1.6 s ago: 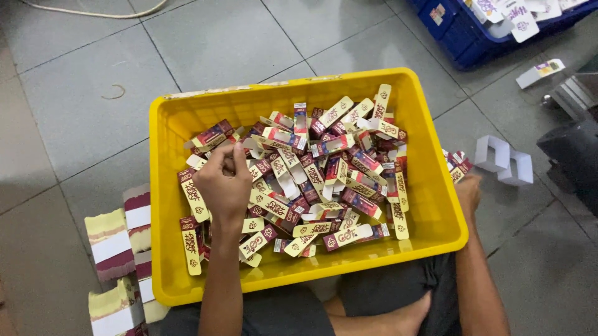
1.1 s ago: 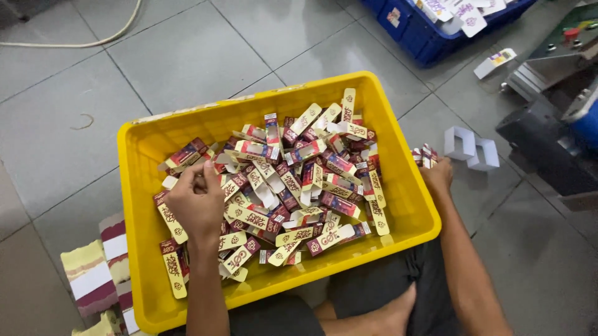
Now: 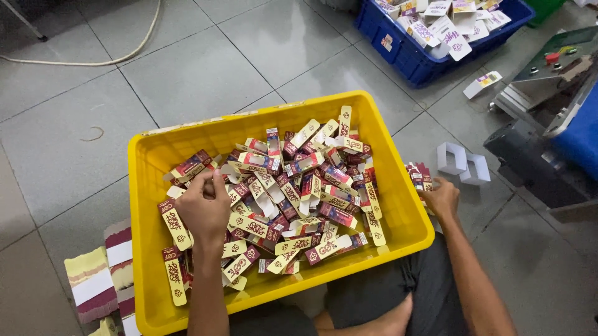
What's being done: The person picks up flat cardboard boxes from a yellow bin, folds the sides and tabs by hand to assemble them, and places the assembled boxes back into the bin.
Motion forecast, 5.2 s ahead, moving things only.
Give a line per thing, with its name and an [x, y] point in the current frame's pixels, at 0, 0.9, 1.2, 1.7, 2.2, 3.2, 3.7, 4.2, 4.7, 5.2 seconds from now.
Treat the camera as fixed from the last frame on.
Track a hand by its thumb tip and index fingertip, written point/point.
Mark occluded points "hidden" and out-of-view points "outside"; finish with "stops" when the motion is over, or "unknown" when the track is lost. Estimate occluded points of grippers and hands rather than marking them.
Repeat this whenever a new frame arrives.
maroon and cream cardboard box: [421, 179] [254, 192] [232, 181] [260, 174] [254, 176] [258, 174] [278, 180] [275, 185] [280, 184] [281, 187]
maroon and cream cardboard box: hidden [250, 195] [222, 182] [217, 181] [235, 183] [228, 182] [245, 182] [248, 184] [258, 183] [263, 186]
left hand: [216, 174]/[221, 178] [275, 213]/[260, 161] [242, 201]/[233, 159] [239, 180]/[228, 172] [261, 190]/[253, 180] [267, 179]/[234, 154] [277, 184]/[264, 170] [292, 193]/[266, 178] [276, 201]/[262, 173] [279, 204]/[262, 175]
right hand: [419, 193]/[436, 180] [257, 230]/[252, 178] [242, 221]/[232, 168] [260, 205]/[256, 162] [260, 200]/[259, 165] [261, 203]/[265, 156] [255, 206]/[264, 173] [256, 206]/[259, 158] [269, 200]/[266, 154] [272, 204]/[265, 156]

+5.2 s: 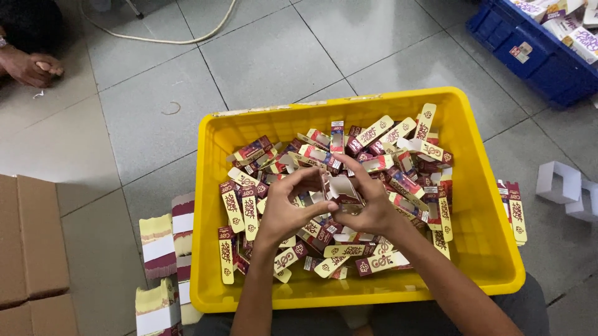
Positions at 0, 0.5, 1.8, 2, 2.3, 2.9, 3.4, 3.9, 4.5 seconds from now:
maroon and cream cardboard box: [344, 190] [346, 186] [353, 186] [359, 177] [354, 176] [347, 179] [347, 189] [351, 193] [361, 179]
maroon and cream cardboard box: [324, 186] [329, 185] [325, 177] [326, 176] [328, 171] [325, 168] [330, 170] [319, 179] [276, 173]
left hand: [338, 209]/[324, 172] [345, 214]/[331, 171] [343, 199]/[327, 166] [342, 202]/[331, 169] [343, 208]/[337, 172] [326, 187]/[333, 184] [332, 193]/[342, 183] [339, 206]/[326, 162] [299, 178]/[297, 163]
right hand: [331, 207]/[332, 154] [324, 206]/[331, 148] [335, 198]/[336, 155] [337, 201]/[340, 156] [338, 199]/[340, 153] [334, 186]/[347, 149] [329, 196]/[346, 150] [326, 202]/[325, 163] [345, 176]/[341, 172]

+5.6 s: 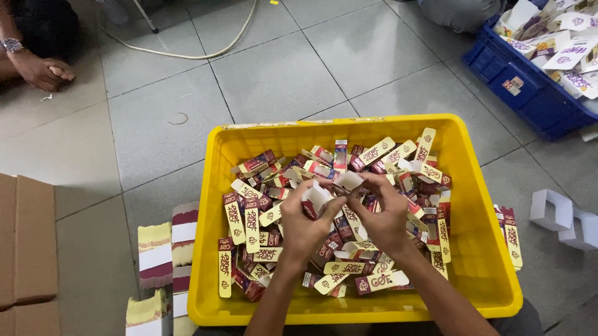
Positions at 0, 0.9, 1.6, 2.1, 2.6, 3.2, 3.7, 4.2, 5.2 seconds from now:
maroon and cream cardboard box: [349, 184] [352, 194] [356, 201] [351, 219] [354, 216] [354, 216] [353, 215] [347, 203] [349, 202]
maroon and cream cardboard box: [316, 200] [324, 213] [327, 226] [323, 231] [321, 220] [321, 227] [324, 223] [321, 218] [322, 212]
left hand: [348, 201]/[333, 185] [348, 208]/[340, 182] [358, 211]/[345, 191] [352, 222]/[344, 210] [358, 224]/[351, 203] [354, 228]/[349, 207] [352, 227]/[349, 209] [349, 216]/[329, 208] [346, 211]/[337, 195]
right hand: [345, 196]/[357, 172] [360, 202]/[355, 176] [364, 208]/[368, 199] [357, 217]/[352, 211] [362, 215]/[355, 206] [354, 221]/[353, 201] [356, 223]/[352, 206] [356, 210]/[355, 201] [359, 203]/[358, 196]

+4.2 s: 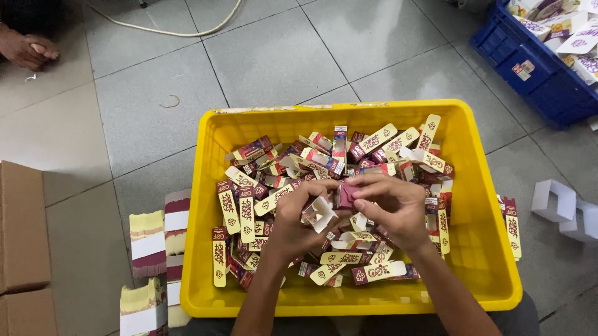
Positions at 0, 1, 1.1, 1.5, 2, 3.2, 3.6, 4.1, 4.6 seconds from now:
maroon and cream cardboard box: [347, 197] [349, 195] [348, 191] [346, 199] [345, 202] [342, 193] [345, 191] [342, 193] [350, 179]
maroon and cream cardboard box: [319, 214] [320, 206] [314, 197] [311, 226] [313, 231] [311, 228] [313, 227] [309, 229] [299, 209]
left hand: [349, 211]/[328, 203] [345, 205]/[337, 188] [343, 202]/[323, 186] [331, 205]/[337, 195] [329, 205]/[342, 213] [326, 201]/[345, 204] [328, 203]/[341, 205] [326, 207]/[339, 199] [323, 206]/[327, 175]
right hand: [356, 204]/[355, 195] [359, 196]/[358, 189] [358, 192]/[362, 187] [357, 204]/[358, 206] [355, 199]/[356, 201] [344, 201]/[343, 194] [344, 197]/[347, 192] [347, 194]/[349, 194] [363, 179]/[382, 158]

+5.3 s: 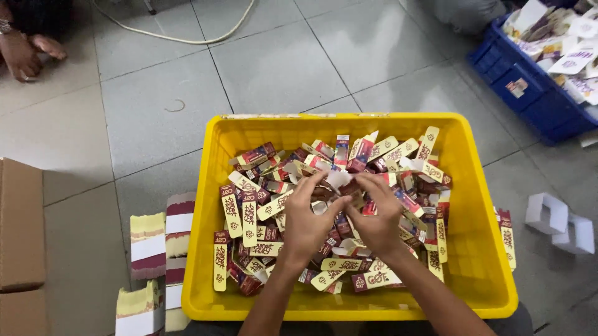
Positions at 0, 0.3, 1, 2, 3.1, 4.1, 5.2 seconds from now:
maroon and cream cardboard box: [336, 186] [340, 182] [357, 192] [359, 196] [349, 191] [338, 207] [339, 203]
left hand: [349, 200]/[329, 170] [333, 197]/[327, 170] [348, 202]/[354, 176] [347, 210]/[355, 194] [348, 206]/[333, 195] [336, 206]/[328, 216] [334, 204]/[327, 215]
right hand: [341, 195]/[353, 178] [340, 204]/[346, 169] [366, 192]/[357, 177] [371, 193]/[357, 183] [365, 202]/[365, 195] [352, 206]/[349, 200] [347, 211]/[346, 203]

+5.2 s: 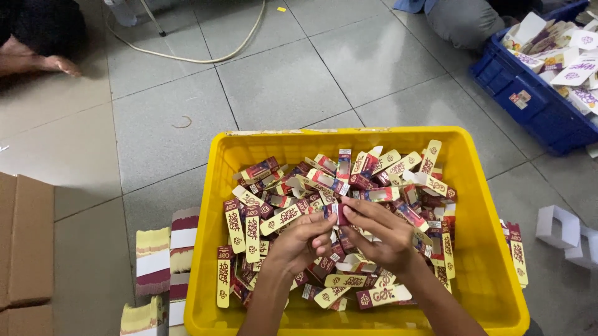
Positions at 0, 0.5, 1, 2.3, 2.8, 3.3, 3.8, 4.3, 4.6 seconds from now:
maroon and cream cardboard box: [337, 215] [338, 216] [340, 219] [336, 217] [337, 210] [354, 204] [361, 234] stops
left hand: [332, 216]/[326, 226] [334, 218]/[330, 228] [339, 226]/[337, 232] [336, 218]/[333, 226] [330, 213]/[330, 199] [321, 202]/[328, 192] [323, 203]/[324, 193] [326, 205]/[328, 195] [327, 205]/[328, 197]
right hand: [345, 222]/[343, 214] [345, 222]/[346, 218] [348, 228]/[354, 221] [345, 216]/[346, 217] [344, 218]/[352, 214] [364, 200]/[366, 189] [519, 199]/[526, 186] [506, 245]/[526, 244] [507, 243]/[527, 244]

